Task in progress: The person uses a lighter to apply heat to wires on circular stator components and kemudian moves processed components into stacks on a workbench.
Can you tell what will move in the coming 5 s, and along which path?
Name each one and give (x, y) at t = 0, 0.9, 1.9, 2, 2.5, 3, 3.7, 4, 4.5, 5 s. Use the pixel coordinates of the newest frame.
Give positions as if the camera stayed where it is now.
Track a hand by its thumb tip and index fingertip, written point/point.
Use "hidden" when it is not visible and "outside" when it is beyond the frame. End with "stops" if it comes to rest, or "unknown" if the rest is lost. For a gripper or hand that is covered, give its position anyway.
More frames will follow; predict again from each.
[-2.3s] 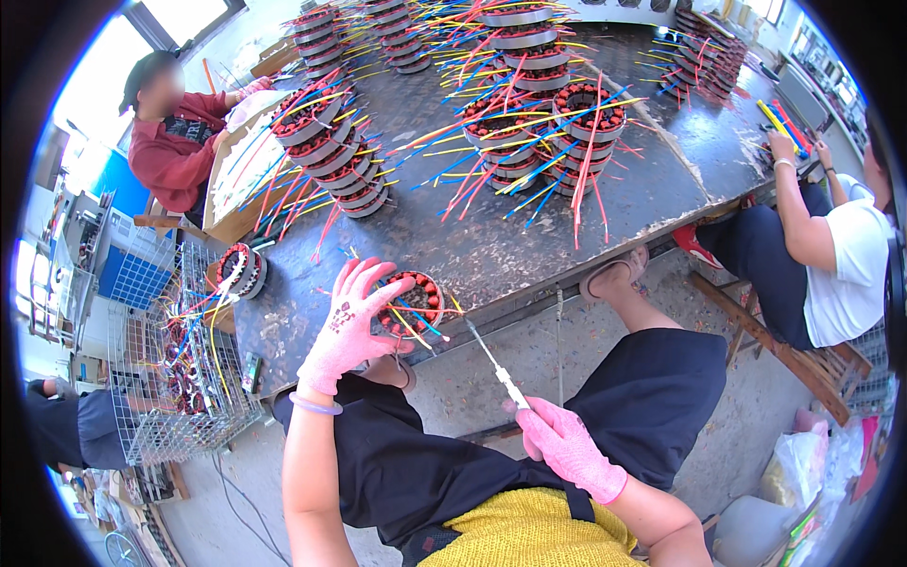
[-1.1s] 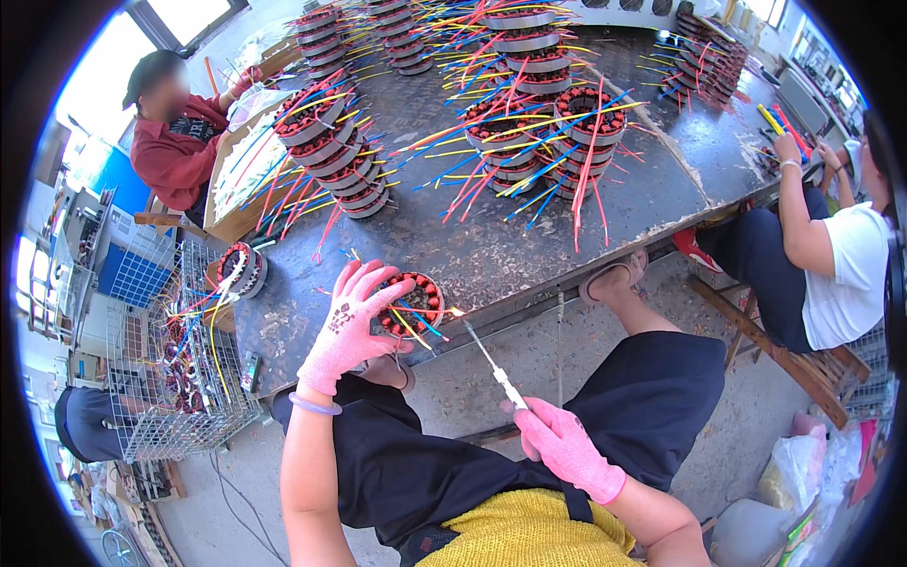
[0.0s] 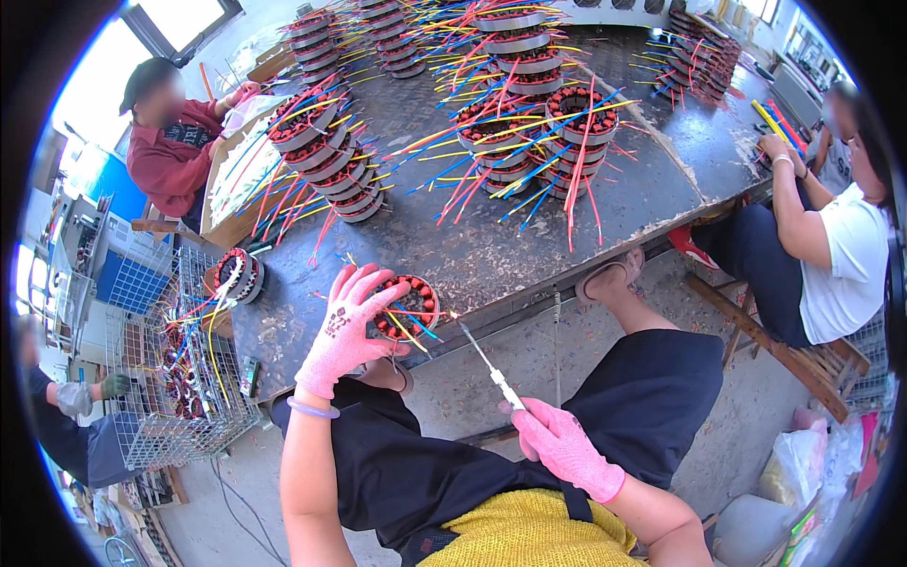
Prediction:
white-handled gas torch lighter: (500, 380) (501, 380) (518, 377) (518, 376) (575, 353) (609, 338) (618, 341) (619, 342) (614, 338) (616, 347)
ring stator with colored wires: (402, 309) (404, 309) (409, 307) (407, 307) (239, 129) (299, 99) (297, 102) (296, 102) (253, 191) (260, 287)
left hand: (398, 352)/(407, 285) (403, 351)/(406, 287) (414, 350)/(415, 273) (411, 350)/(410, 275) (260, 172)/(232, 110) (309, 128)/(288, 81) (307, 123)/(289, 80) (303, 123)/(283, 80) (227, 311)/(278, 125) (214, 520)/(303, 176)
right hand: (515, 417)/(501, 412) (517, 415)/(500, 411) (534, 413)/(516, 407) (535, 414)/(516, 407) (591, 389)/(584, 411) (619, 381)/(608, 400) (633, 383)/(626, 415) (632, 380)/(624, 413) (631, 380)/(621, 409) (630, 391)/(605, 398)

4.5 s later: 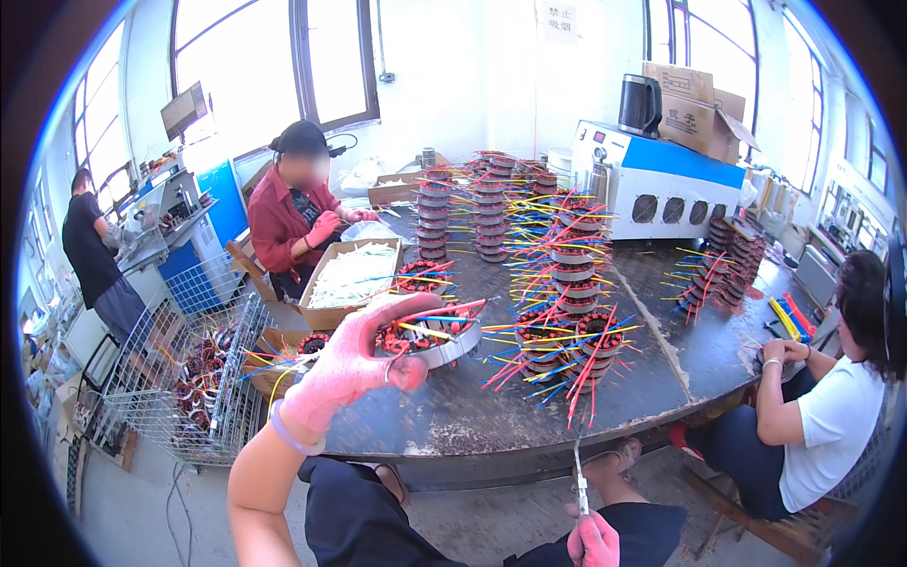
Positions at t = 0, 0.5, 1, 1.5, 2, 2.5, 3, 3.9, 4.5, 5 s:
white-handled gas torch lighter: (582, 486) (582, 492) (564, 498) (513, 510) (504, 511) (502, 510) (501, 510) (500, 510) (499, 510) (525, 504)
ring stator with colored wires: (425, 333) (432, 376) (446, 406) (443, 440) stops
left hand: (421, 378)/(433, 297) (410, 430)/(444, 335) (440, 452)/(451, 377) (433, 473)/(455, 422) (433, 472)/(455, 422) (432, 472)/(455, 422) (432, 473)/(454, 422) (433, 472)/(454, 421) (431, 472)/(452, 421) (429, 467)/(441, 414)
right hand: (588, 517)/(577, 537) (586, 524)/(566, 528) (563, 531)/(548, 524) (517, 536)/(506, 531) (509, 537)/(497, 534) (507, 536)/(495, 533) (507, 538)/(496, 534) (505, 537)/(495, 533) (504, 537)/(494, 535) (530, 533)/(515, 527)

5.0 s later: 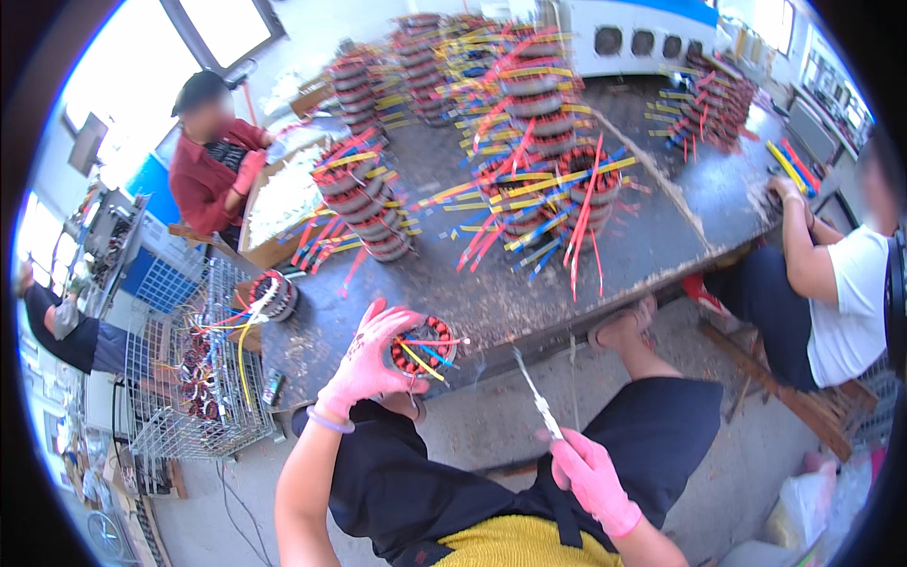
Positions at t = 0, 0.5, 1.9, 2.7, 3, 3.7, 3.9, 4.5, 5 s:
white-handled gas torch lighter: (543, 407) (593, 395) (667, 378) (677, 358) (685, 348) (697, 342) (699, 345) (707, 343) (709, 335)
ring stator with colored wires: (421, 349) (309, 134) (349, 150) (345, 142) (355, 134) (364, 127) (351, 128) (355, 123) (352, 120)
stack of wired stators: (367, 210) (367, 210) (376, 205) (372, 191) (382, 185) (392, 179) (381, 180) stops
left hand: (421, 386)/(417, 318) (308, 173)/(300, 120) (410, 241)/(370, 232) (405, 229)/(373, 210) (397, 233)/(386, 200) (421, 231)/(375, 215) (428, 220)/(371, 216) (418, 218)/(369, 205) (403, 222)/(363, 203)
right hand: (556, 445)/(537, 437) (602, 431)/(597, 454) (667, 415)/(658, 444) (680, 392)/(670, 422) (687, 383)/(677, 414) (698, 379)/(688, 413) (699, 383)/(689, 417) (708, 379)/(697, 410) (709, 370)/(698, 404)

